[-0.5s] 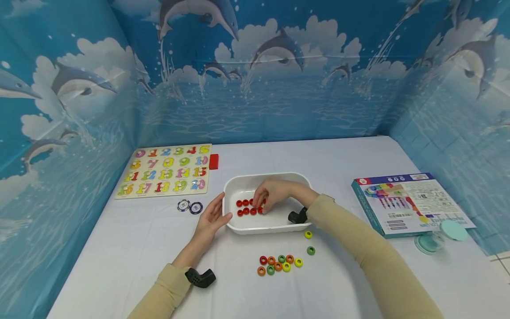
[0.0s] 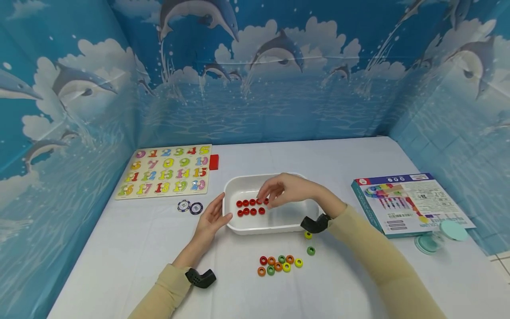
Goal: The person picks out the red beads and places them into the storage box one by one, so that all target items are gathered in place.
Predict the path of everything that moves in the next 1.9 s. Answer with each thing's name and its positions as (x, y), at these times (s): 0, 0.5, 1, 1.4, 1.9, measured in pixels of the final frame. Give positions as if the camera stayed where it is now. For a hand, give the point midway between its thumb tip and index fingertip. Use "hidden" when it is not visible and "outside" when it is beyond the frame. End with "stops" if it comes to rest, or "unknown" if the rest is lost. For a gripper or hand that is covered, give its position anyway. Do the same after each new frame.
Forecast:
red bead: (263, 261) (263, 261) (263, 260) (267, 248) (266, 194)
right hand: (271, 204) (270, 258) (268, 259) (273, 247) (273, 193)

